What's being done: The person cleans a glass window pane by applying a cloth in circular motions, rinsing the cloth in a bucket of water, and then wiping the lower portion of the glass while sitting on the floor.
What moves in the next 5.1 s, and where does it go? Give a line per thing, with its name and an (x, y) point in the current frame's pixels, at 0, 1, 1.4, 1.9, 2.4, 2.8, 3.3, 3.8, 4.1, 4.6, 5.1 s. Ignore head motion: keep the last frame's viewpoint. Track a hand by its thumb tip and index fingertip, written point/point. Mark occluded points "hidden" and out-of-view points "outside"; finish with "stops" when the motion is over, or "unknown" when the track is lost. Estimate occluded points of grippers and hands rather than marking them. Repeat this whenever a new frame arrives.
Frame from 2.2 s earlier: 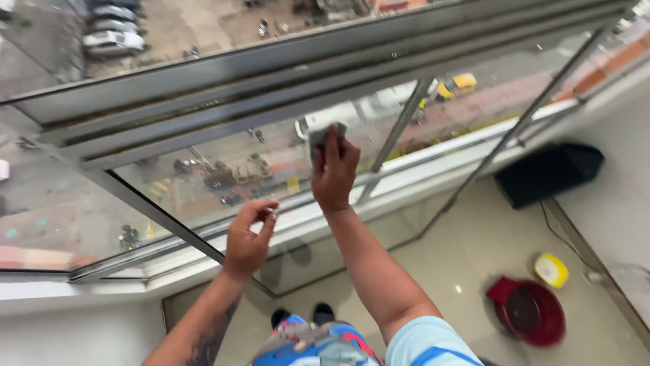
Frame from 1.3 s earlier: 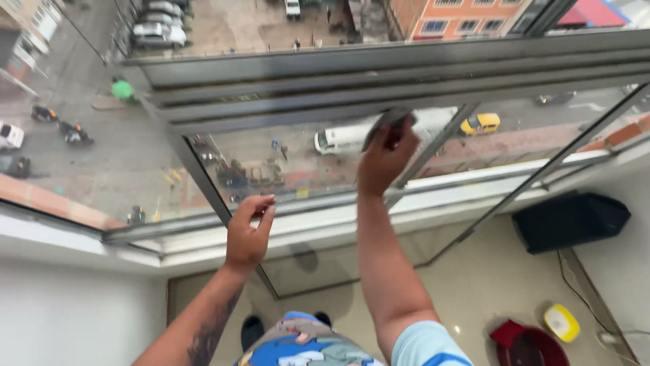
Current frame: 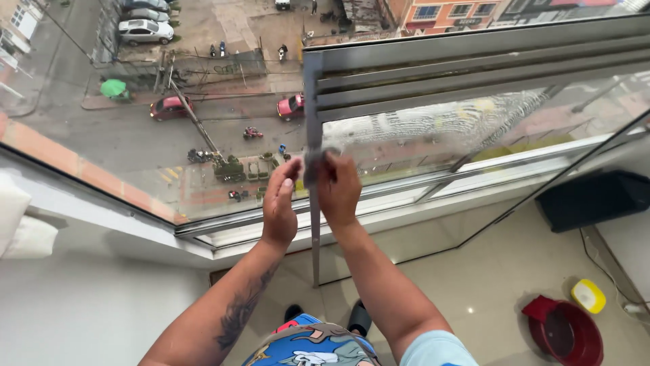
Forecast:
small grey cleaning cloth: (319, 163) (327, 161) (325, 142) (322, 136) (321, 183) (316, 175) (383, 129) (408, 127) (421, 126) (487, 114) (498, 114)
left hand: (288, 182)/(297, 161) (279, 177)/(301, 167) (282, 180)/(302, 170) (280, 178)/(302, 170) (261, 170)/(296, 165) (260, 169)/(294, 165) (301, 202)/(318, 180) (335, 191)/(347, 168) (364, 188)/(369, 160) (397, 190)/(391, 151) (433, 197)/(427, 154)
right hand: (316, 161)/(323, 154) (325, 165)/(327, 160) (320, 154)/(328, 142) (320, 146)/(324, 141) (314, 186)/(318, 179) (314, 182)/(317, 172) (395, 135)/(404, 130) (376, 140)/(412, 120) (386, 141)/(423, 116) (468, 124)/(488, 112) (455, 126)/(495, 110)

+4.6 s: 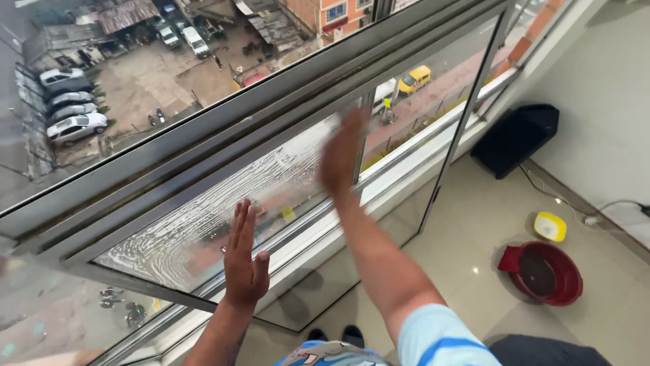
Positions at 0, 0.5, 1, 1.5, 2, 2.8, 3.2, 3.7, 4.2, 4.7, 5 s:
small grey cleaning cloth: (351, 115) (349, 120) (375, 128) (425, 88) (398, 115) (441, 88) (453, 77) (472, 52) (433, 101) (441, 88) (445, 102)
left hand: (266, 250)/(251, 206) (302, 245)/(288, 194) (348, 227)/(324, 177) (367, 218)/(342, 170) (390, 209)/(360, 160) (416, 194)/(382, 148) (418, 185)/(377, 142) (420, 184)/(378, 142) (420, 183)/(379, 142) (417, 186)/(379, 143) (410, 181)/(368, 144)
right hand: (337, 132)/(354, 111) (314, 147)/(345, 116) (351, 151)/(373, 120) (398, 105)/(423, 84) (368, 142)/(402, 102) (411, 112)/(440, 83) (424, 92)/(451, 65) (454, 62)/(484, 45) (416, 117)/(434, 94) (422, 111)/(447, 85) (430, 114)/(450, 94)

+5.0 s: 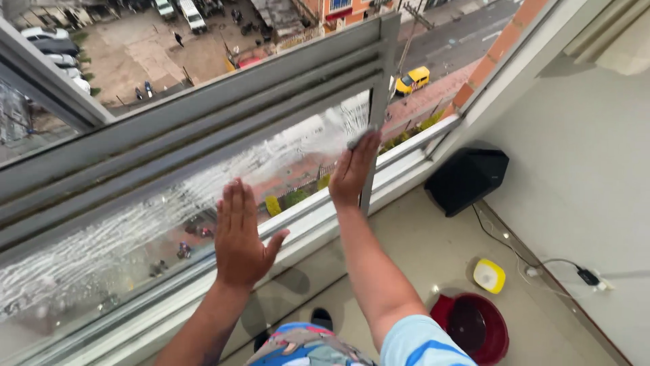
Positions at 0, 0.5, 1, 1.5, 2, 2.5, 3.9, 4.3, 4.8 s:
small grey cleaning cloth: (364, 139) (370, 163) (351, 149) (326, 134) (293, 171) (323, 128) (210, 200) (178, 251) (207, 229)
left hand: (289, 231)/(245, 185) (296, 236)/(255, 192) (294, 241)/(256, 198) (292, 245)/(256, 207) (282, 249)/(239, 216) (278, 248)/(233, 221) (280, 177)/(224, 194) (242, 214)/(194, 237) (267, 205)/(204, 224)
right hand: (347, 151)/(369, 132) (363, 169)/(381, 157) (343, 157)/(358, 141) (328, 135)/(337, 124) (290, 179)/(286, 171) (324, 141)/(323, 131) (341, 143)/(323, 148) (360, 138)/(334, 143) (331, 161)/(306, 168)

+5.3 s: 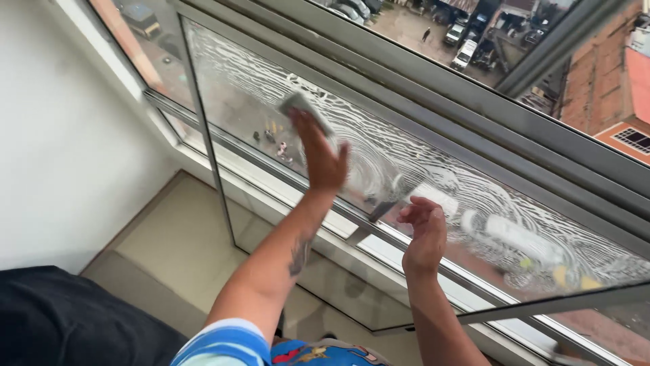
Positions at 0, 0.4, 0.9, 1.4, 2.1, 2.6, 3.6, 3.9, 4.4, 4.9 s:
small grey cleaning cloth: (302, 109) (271, 109) (289, 144) (289, 114) (239, 109) (180, 11) (259, 87) (254, 71) (245, 85) (245, 115)
left hand: (344, 144)/(303, 112) (333, 141)/(290, 121) (332, 165)/(288, 142) (334, 155)/(296, 122) (277, 127)/(244, 111) (227, 61)/(191, 21) (252, 129)/(254, 94) (224, 95)/(234, 81) (213, 66)/(242, 85) (215, 48)/(238, 68)
right hand: (439, 211)/(414, 201) (432, 203)/(406, 191) (413, 187)/(387, 178) (387, 171)/(361, 167) (319, 134)/(296, 132) (274, 116)/(253, 113) (247, 106)/(253, 102) (243, 72)/(254, 59) (242, 88)/(251, 83) (245, 112)/(256, 119)

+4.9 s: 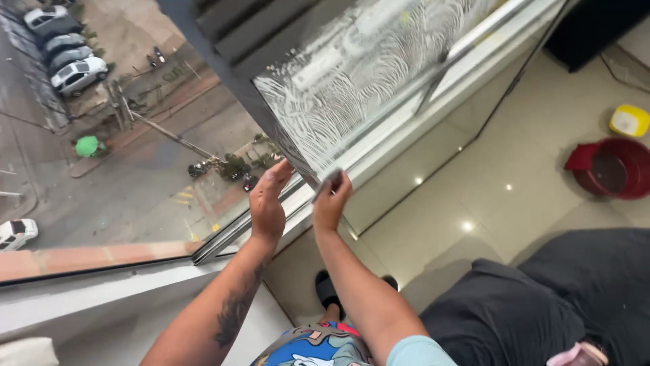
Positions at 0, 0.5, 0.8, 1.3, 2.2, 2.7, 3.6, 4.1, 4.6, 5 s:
small grey cleaning cloth: (330, 182) (306, 162) (326, 179) (298, 180) (320, 215) (318, 230) (326, 228) stops
left hand: (269, 173)/(289, 161) (264, 181)/(298, 169) (269, 188)/(295, 178) (272, 212)/(297, 193) (269, 247)/(298, 217) (275, 251)/(298, 221) (312, 233)/(311, 233) (300, 232)/(308, 221) (286, 248)/(305, 221) (283, 250)/(305, 224)
right hand: (327, 181)/(340, 171) (305, 178)/(312, 165) (321, 177)/(326, 170) (299, 182)/(303, 177) (319, 223)/(320, 226) (316, 230)/(319, 233) (322, 235)/(325, 233) (322, 230)/(324, 225) (325, 236)/(328, 227) (326, 233)/(329, 225)

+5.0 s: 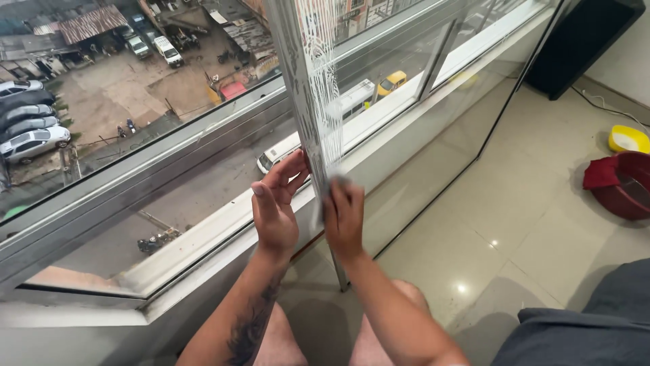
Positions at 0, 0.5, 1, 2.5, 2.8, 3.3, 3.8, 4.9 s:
small grey cleaning cloth: (333, 187) (340, 234) (336, 229) (347, 251) (340, 252) (336, 267) (336, 268) (357, 203)
left hand: (253, 188)/(297, 155) (295, 227)/(323, 218) (310, 225)/(332, 227) (345, 231)/(348, 235) (351, 238)/(348, 236) (346, 238)/(341, 238) (345, 238)/(340, 236) (327, 235)/(332, 232)
right hand: (328, 199)/(334, 180) (336, 235)/(343, 223) (340, 233)/(349, 224) (349, 250)/(351, 247) (343, 253)/(344, 252) (334, 265)/(335, 263) (335, 267)/(338, 264) (351, 211)/(356, 204)

